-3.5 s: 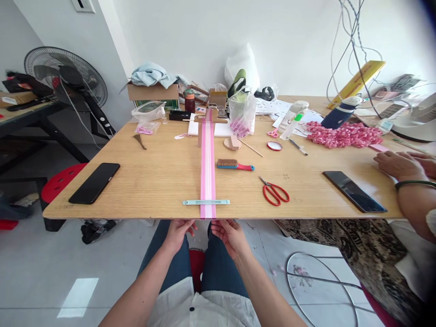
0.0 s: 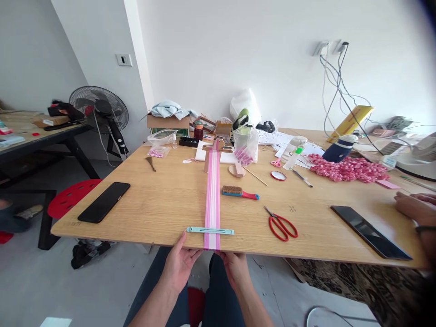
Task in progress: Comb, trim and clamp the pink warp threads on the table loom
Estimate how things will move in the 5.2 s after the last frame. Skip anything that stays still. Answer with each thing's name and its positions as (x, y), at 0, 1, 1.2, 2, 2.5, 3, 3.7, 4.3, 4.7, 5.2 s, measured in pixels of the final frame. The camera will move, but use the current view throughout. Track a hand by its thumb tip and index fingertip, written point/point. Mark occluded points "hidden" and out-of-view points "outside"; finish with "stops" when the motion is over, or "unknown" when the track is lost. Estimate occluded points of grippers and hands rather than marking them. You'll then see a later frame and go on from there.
left hand: (188, 231)/(192, 226) (188, 230)/(192, 225) (188, 231)/(192, 225) (188, 230)/(192, 225) (186, 229)/(192, 224) (187, 229)/(193, 225) (190, 254)/(191, 232) (201, 241)/(193, 230) stops
right hand: (221, 242)/(223, 234) (224, 243)/(225, 235) (224, 245)/(224, 238) (228, 232)/(219, 226) (229, 233)/(218, 231) (230, 236)/(220, 233) (230, 235)/(220, 232) (230, 235)/(220, 232) (230, 236)/(220, 230) (223, 266)/(219, 272)

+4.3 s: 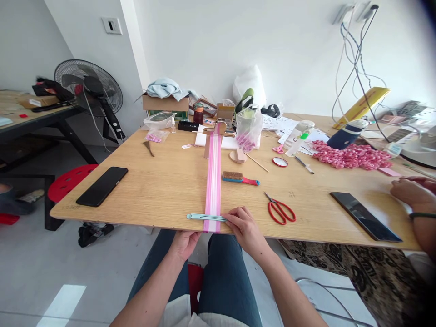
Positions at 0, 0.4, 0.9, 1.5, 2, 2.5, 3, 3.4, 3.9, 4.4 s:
left hand: (201, 224)/(193, 214) (201, 223)/(193, 211) (200, 225)/(193, 217) (202, 225)/(195, 215) (201, 222)/(195, 211) (202, 221)/(197, 210) (198, 236)/(201, 220) (191, 221)/(203, 216) (191, 215)/(203, 211) (191, 215)/(203, 212)
right hand: (229, 219)/(219, 216) (230, 220)/(219, 214) (222, 247)/(217, 252) (219, 230)/(220, 222) (219, 230)/(221, 221) (220, 229)/(222, 220) (222, 229)/(224, 222) (222, 229)/(224, 222) (222, 229)/(224, 222) (224, 231)/(225, 225)

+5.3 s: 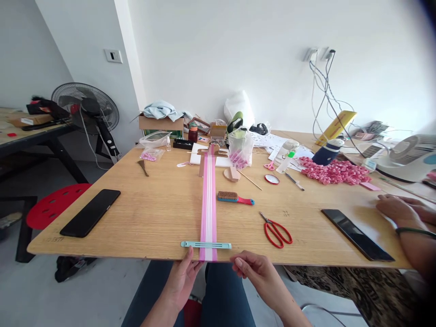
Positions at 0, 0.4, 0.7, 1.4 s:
right hand: (236, 259)/(231, 265) (228, 169)/(224, 171) (219, 155)/(211, 162) (212, 166)/(203, 172)

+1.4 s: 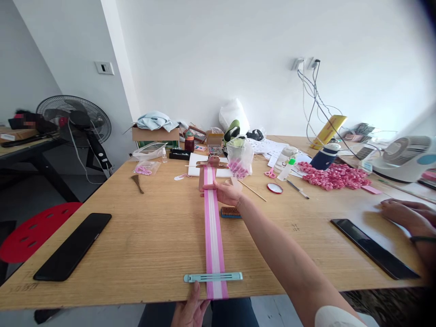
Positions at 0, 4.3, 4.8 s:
right hand: (214, 181)/(204, 187) (213, 155)/(213, 153) (223, 138)/(221, 137)

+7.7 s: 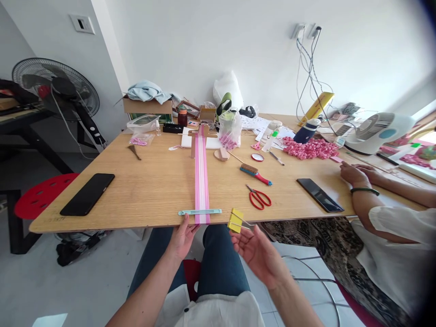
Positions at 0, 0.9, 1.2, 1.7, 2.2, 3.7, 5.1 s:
yellow binder clip: (236, 221) (182, 259) (176, 270) (172, 267) (175, 262) (175, 273) (180, 266)
right hand: (253, 225)/(234, 228) (188, 270)/(185, 278) (183, 289)/(185, 266) (181, 285)/(181, 259) (185, 278)/(185, 254) (187, 292)/(181, 297) (182, 288)/(189, 301)

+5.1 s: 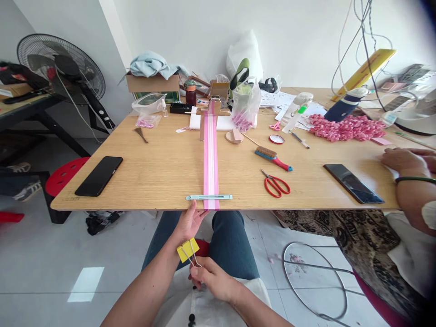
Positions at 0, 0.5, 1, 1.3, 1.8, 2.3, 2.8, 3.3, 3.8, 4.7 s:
yellow binder clip: (188, 249) (198, 242) (210, 224) (212, 218) (213, 214) stops
left hand: (195, 199)/(201, 192) (195, 198)/(201, 191) (195, 199)/(200, 192) (196, 199)/(202, 194) (196, 199)/(203, 197) (197, 199)/(206, 197) (197, 199)/(206, 198) (200, 202)/(205, 199) stops
right hand: (190, 270)/(197, 281) (197, 264)/(201, 273) (208, 238)/(212, 255) (210, 232)/(213, 249) (211, 227)/(211, 242) (211, 224)/(210, 239) stops

